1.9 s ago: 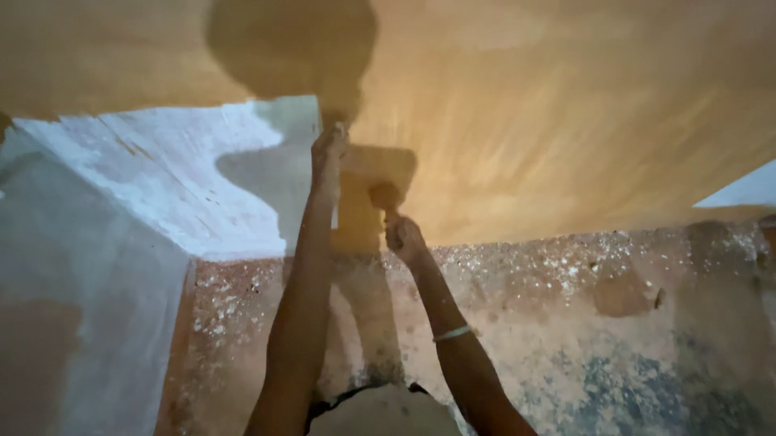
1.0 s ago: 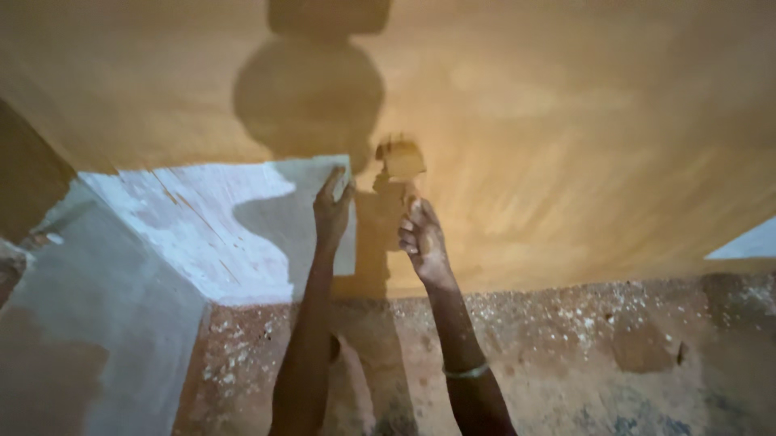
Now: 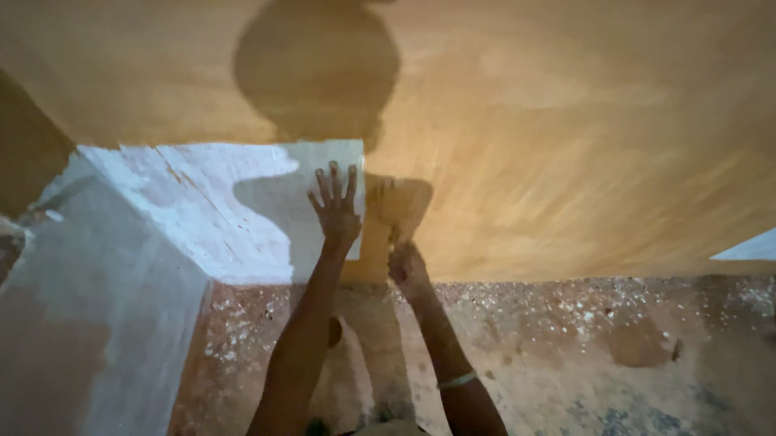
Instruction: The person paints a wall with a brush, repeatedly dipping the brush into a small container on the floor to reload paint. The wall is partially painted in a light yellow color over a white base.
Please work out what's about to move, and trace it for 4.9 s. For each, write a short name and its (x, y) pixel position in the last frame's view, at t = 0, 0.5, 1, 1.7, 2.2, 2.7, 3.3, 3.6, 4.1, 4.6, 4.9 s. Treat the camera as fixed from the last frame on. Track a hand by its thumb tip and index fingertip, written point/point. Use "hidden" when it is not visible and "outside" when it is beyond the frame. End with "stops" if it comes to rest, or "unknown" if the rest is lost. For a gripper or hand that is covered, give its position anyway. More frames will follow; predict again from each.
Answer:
wide flat paintbrush: (393, 214) (404, 168) (397, 197) (400, 176) (384, 243) (382, 234) (399, 188) (378, 258) (386, 224) (390, 207) (379, 257)
left hand: (352, 211)/(351, 172) (345, 214)/(350, 184) (346, 215)/(351, 187) stops
right hand: (407, 238)/(398, 244) (412, 222)/(407, 229) (401, 237)/(398, 232) (408, 222)/(401, 226) (393, 262)/(382, 266) (391, 261)/(382, 266) (402, 231)/(394, 231) (386, 273)/(377, 280) (392, 256)/(381, 257) (395, 247)/(389, 247) (383, 275)/(378, 281)

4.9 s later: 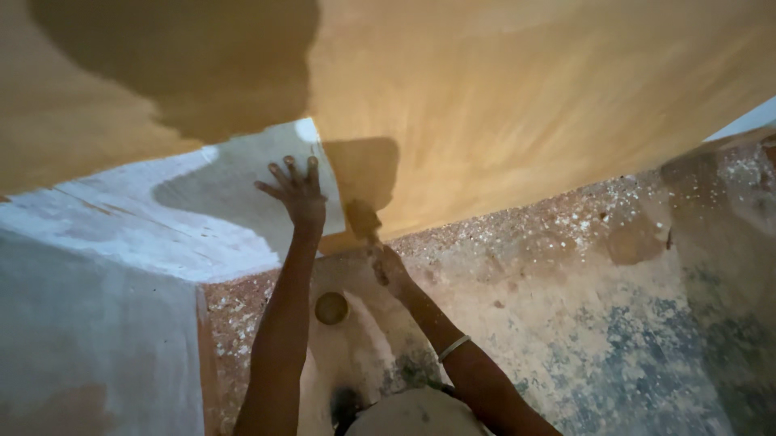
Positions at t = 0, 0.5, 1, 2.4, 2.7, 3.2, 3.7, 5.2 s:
wide flat paintbrush: (365, 225) (362, 162) (370, 190) (363, 193) (370, 181) (362, 145) (368, 228) (377, 227)
right hand: (374, 244)/(370, 251) (379, 217)/(373, 218) (387, 219)/(379, 224) (380, 231)/(374, 228) (382, 222)/(378, 220) (382, 211)/(370, 206) (385, 248)/(372, 251) (390, 243)/(382, 252)

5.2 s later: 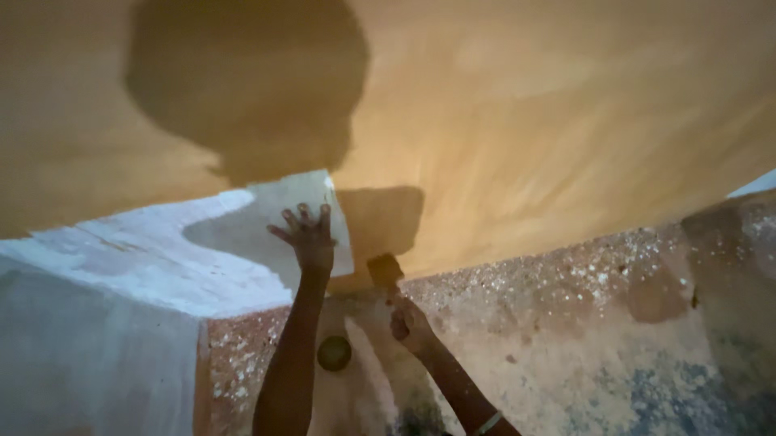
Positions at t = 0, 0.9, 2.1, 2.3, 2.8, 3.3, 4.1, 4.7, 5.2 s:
wide flat paintbrush: (387, 276) (378, 248) (375, 259) (380, 281) (365, 307) (327, 366) (339, 359) (338, 361) (331, 358)
left hand: (337, 245)/(323, 211) (338, 246)/(324, 214) (339, 243)/(326, 213) (338, 241)/(325, 211) (320, 336)/(313, 316) (308, 391)/(305, 387) (330, 392)/(330, 390) (327, 386)/(326, 385) (327, 383)/(315, 378)
right hand: (400, 293)/(390, 302) (393, 282)/(385, 281) (385, 290)/(378, 295) (387, 302)/(382, 311) (390, 332)/(379, 342) (348, 370)/(344, 363) (353, 362)/(347, 357) (344, 360)/(344, 359) (332, 358)/(335, 355)

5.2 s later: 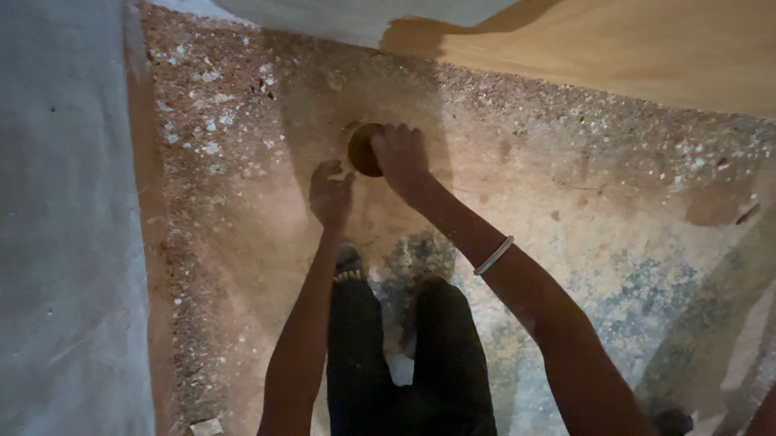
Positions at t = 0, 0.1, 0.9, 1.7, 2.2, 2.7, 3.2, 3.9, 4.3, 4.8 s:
wide flat paintbrush: (375, 148) (372, 154) (376, 150) (385, 147) (396, 169) (404, 175) (389, 158) (409, 170) stops
left hand: (354, 174)/(337, 162) (353, 175)/(337, 161) (353, 175)/(336, 160) (352, 165)/(333, 155) (350, 164)/(337, 158) (352, 166)/(334, 159) (352, 169)/(334, 160) (350, 167)/(333, 158) (351, 170)/(326, 155) (348, 171)/(321, 151)
right hand: (377, 149)/(382, 145) (375, 154)/(386, 151) (374, 152)/(386, 147) (411, 166)/(399, 146) (427, 194)/(411, 171) (437, 201)/(423, 180) (422, 173)/(413, 162) (438, 169)/(436, 182) (437, 178)/(429, 174) (439, 188)/(438, 177)

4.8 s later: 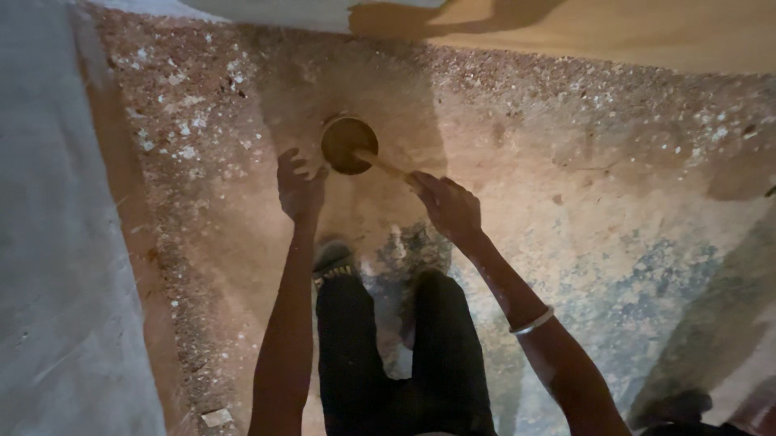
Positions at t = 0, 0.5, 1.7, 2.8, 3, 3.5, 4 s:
wide flat paintbrush: (386, 167) (378, 158) (522, 105) hidden hidden outside outside
left hand: (327, 169)/(296, 150) (327, 170)/(296, 152) (442, 33)/outside unknown
right hand: (415, 186)/(416, 173) (409, 187)/(408, 167) (509, 178)/(490, 177) outside outside (676, 23)/(600, 19) (613, 35)/(546, 32)

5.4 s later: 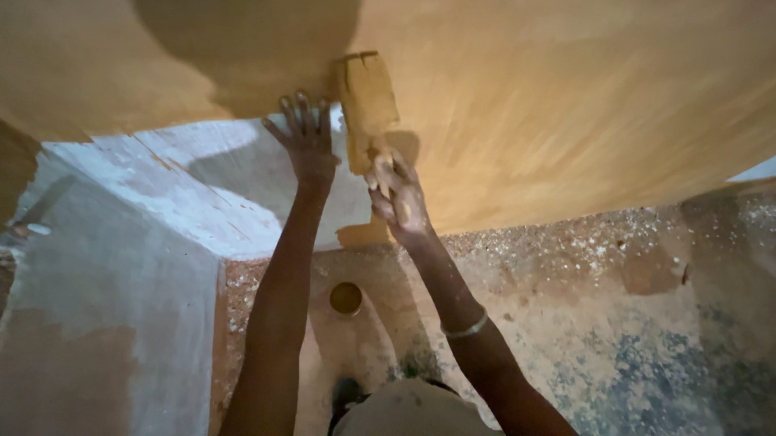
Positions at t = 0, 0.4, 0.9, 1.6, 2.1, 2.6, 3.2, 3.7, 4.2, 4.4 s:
wide flat paintbrush: (373, 114) (374, 209) (384, 113) (385, 115) (381, 212) (377, 134) (392, 120) (383, 209) (397, 122) (387, 207)
left hand: (343, 158)/(323, 103) (344, 161)/(326, 103) (327, 144)/(323, 100) (344, 155)/(326, 102) (341, 153)/(328, 103) (343, 148)/(326, 101) (345, 158)/(324, 103) stops
right hand: (381, 170)/(374, 161) (377, 222)/(371, 225) (394, 163)/(379, 160) (394, 172)/(384, 168) (379, 226)/(378, 231) (386, 179)/(383, 179) (406, 173)/(392, 168) (390, 221)/(384, 229) (401, 173)/(393, 172) (392, 224)/(387, 226)

